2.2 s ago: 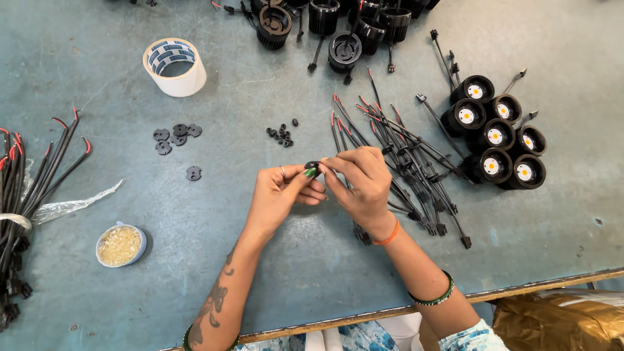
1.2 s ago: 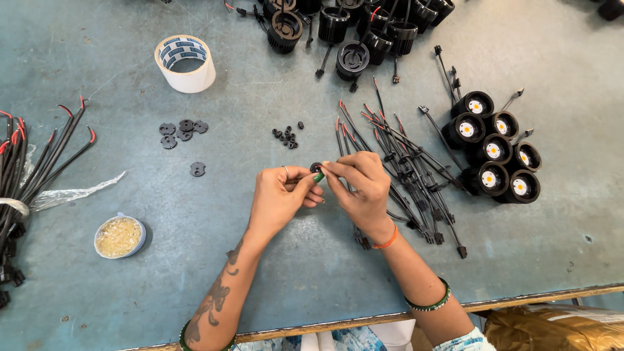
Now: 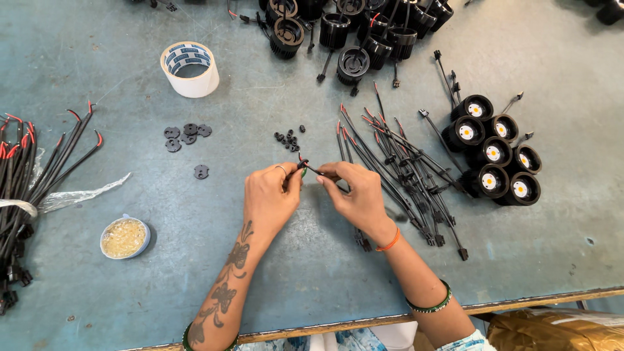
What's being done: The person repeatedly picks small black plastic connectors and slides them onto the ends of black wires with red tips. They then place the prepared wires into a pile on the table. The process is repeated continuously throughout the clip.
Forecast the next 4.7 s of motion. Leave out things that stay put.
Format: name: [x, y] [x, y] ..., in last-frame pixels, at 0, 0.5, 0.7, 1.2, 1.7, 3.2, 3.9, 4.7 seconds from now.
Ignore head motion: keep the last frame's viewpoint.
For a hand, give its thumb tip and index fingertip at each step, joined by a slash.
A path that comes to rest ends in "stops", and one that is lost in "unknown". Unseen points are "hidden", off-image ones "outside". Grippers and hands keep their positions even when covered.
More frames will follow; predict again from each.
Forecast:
black wire with red tip: [343, 187] [349, 191] [346, 187] [347, 190] [345, 194] [361, 187] [351, 196] [355, 193]
black plastic disc: [303, 166] [316, 174] [310, 168] [321, 175] [319, 181] hidden hidden hidden
small black grommet: hidden hidden hidden hidden hidden [301, 173] [309, 185] [313, 182]
left hand: [301, 171]/[298, 169] [313, 182]/[313, 180] [310, 175]/[308, 172] [318, 183]/[317, 177] [302, 170]/[310, 169] [300, 176]/[301, 166] [308, 186]/[306, 177] [314, 184]/[307, 173]
right hand: [319, 178]/[320, 168] [324, 175]/[323, 168] [326, 176]/[322, 156] [327, 175]/[332, 149] [310, 190]/[318, 166] [320, 178]/[322, 173] [321, 191]/[322, 184] [322, 184]/[322, 184]

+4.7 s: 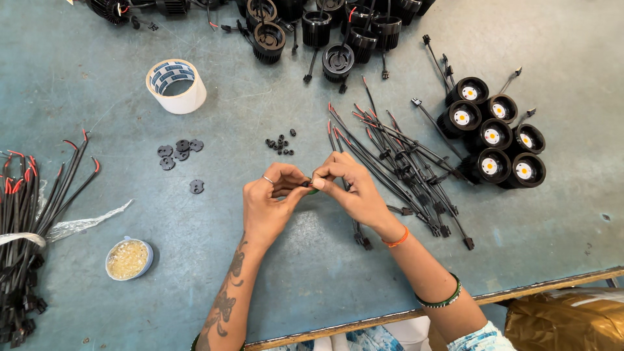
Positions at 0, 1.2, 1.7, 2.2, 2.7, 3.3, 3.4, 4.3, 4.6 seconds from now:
black wire with red tip: [349, 191] [347, 189] [347, 186] [338, 189] [308, 182] [399, 136] [401, 136] hidden hidden
black wire with red tip: hidden hidden hidden hidden hidden hidden hidden [364, 166] [330, 174]
left hand: [307, 186]/[299, 175] [293, 174]/[296, 164] [303, 173]/[303, 186] [283, 162]/[288, 172] [233, 152]/[242, 160] [247, 154]/[244, 154] [252, 157]/[250, 156] [248, 173]/[246, 172] [248, 171]/[246, 171]
right hand: [314, 185]/[315, 185] [316, 182]/[311, 165] [310, 183]/[309, 167] [309, 182]/[311, 173] [305, 188]/[307, 178] [386, 136]/[391, 128] [391, 138]/[395, 129] [372, 165]/[368, 163] [366, 173]/[359, 171]

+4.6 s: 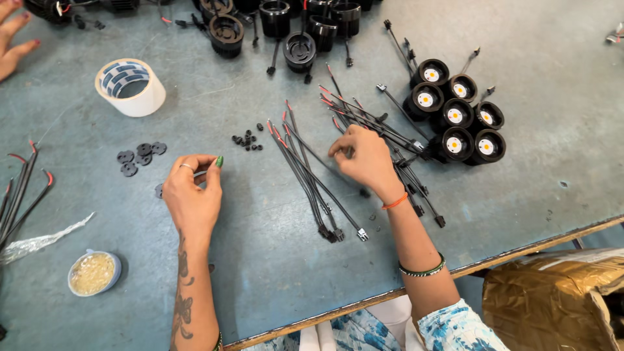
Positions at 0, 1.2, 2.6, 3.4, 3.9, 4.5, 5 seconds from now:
black plastic disc: [160, 191] [178, 177] [257, 173] [251, 170] [258, 171] [274, 174] [270, 172]
black wire with red tip: [316, 181] [329, 174] [340, 168] stops
left hand: [216, 161]/[214, 161] [185, 178]/[178, 172] [265, 176]/[258, 166] [263, 171]/[265, 155] [259, 164]/[266, 157] [276, 176]/[281, 165] [274, 175]/[274, 169]
right hand: [340, 153]/[334, 152] [291, 178]/[288, 163] [289, 168]/[285, 160] [291, 165]/[287, 159] [289, 167]/[285, 159] [287, 167]/[287, 158] [286, 169]/[287, 163]

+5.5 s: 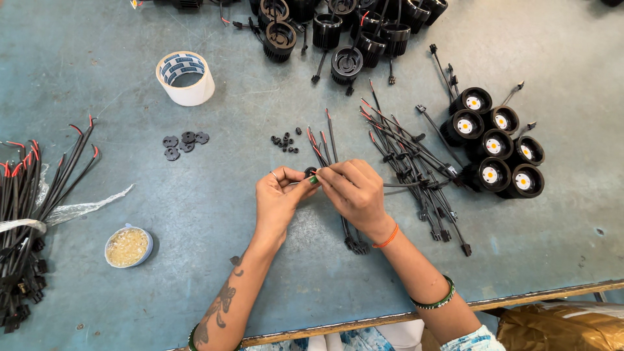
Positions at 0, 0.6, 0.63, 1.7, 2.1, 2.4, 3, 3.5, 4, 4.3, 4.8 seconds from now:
black plastic disc: [310, 173] [305, 169] [307, 170] [303, 173] [304, 172] [313, 177] [306, 174] [314, 174] [316, 173] [322, 178] hidden
black wire with red tip: [375, 183] [370, 182] [370, 182] [349, 192] [347, 194] [345, 191] [345, 190] [348, 185] [349, 185] [343, 186] [358, 187]
left hand: [311, 177]/[307, 179] [307, 176]/[303, 177] [307, 177]/[303, 177] [302, 177]/[298, 178] [303, 177]/[301, 178] [312, 183]/[311, 184] [303, 174]/[300, 174] [310, 182]/[310, 180] [306, 171]/[309, 166] [298, 172]/[300, 170] [280, 161]/[282, 153]
right hand: [321, 176]/[323, 170] [323, 179]/[310, 164] [322, 178]/[313, 160] [323, 177]/[318, 172] [324, 187]/[316, 175] [322, 186]/[314, 176] [319, 177]/[320, 175] [323, 178]/[322, 179] [322, 175]/[321, 168] [313, 180]/[315, 168] [332, 166]/[325, 157]

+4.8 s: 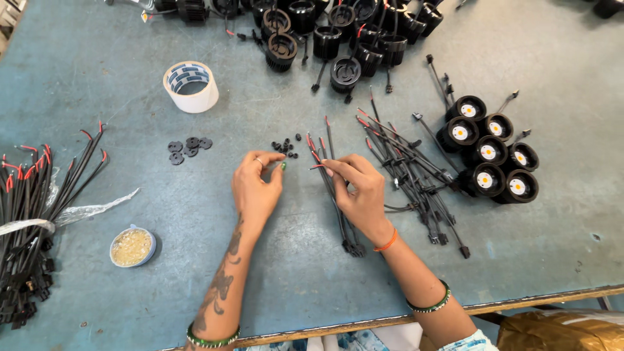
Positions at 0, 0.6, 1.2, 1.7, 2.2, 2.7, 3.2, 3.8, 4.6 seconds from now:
black wire with red tip: [357, 191] [364, 200] [360, 202] [371, 193] [373, 193] [357, 203] [362, 207] [358, 206] [357, 208]
small black grommet: hidden hidden hidden [275, 151] [255, 207] [278, 196] [298, 189] [298, 190] [302, 194]
left hand: [282, 166]/[283, 158] [300, 177]/[301, 171] [302, 184]/[306, 172] [268, 156]/[273, 145] [248, 190]/[249, 181] [276, 198]/[275, 191] [293, 192]/[291, 172] [293, 194]/[292, 171] [296, 196]/[296, 173]
right hand: [332, 170]/[325, 162] [327, 171]/[326, 165] [321, 182]/[321, 176] [343, 160]/[343, 156] [343, 161]/[343, 156] [319, 183]/[318, 179] [315, 190]/[316, 183] [316, 189]/[314, 182] [319, 197]/[312, 191]

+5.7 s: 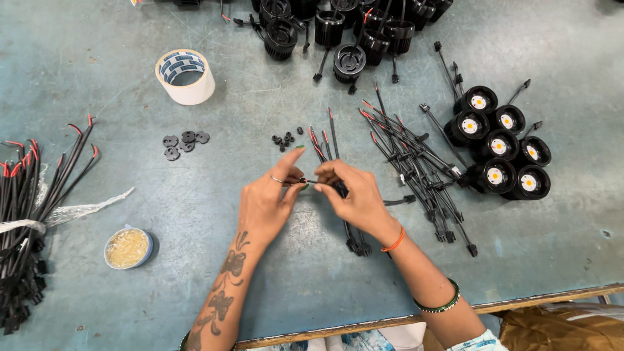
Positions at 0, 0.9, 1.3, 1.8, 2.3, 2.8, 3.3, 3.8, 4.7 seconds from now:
black wire with red tip: [349, 194] [355, 202] [349, 204] [329, 189] [323, 177] hidden hidden hidden hidden
black wire with red tip: hidden hidden hidden hidden hidden [343, 191] [337, 184] [331, 178] [343, 165]
left hand: [304, 186]/[301, 149] [302, 189]/[305, 181] [288, 185]/[301, 177] [254, 170]/[267, 162] [245, 160]/[250, 157] [304, 181]/[307, 171] [279, 163]/[279, 160] [232, 131]/[232, 124] [236, 165]/[235, 152]
right hand: [317, 186]/[318, 171] [309, 190]/[306, 175] [310, 188]/[314, 180] [312, 186]/[317, 176] [318, 181]/[323, 173] [250, 331]/[226, 307] [260, 228]/[250, 201] [328, 170]/[329, 167] [332, 155]/[328, 149]

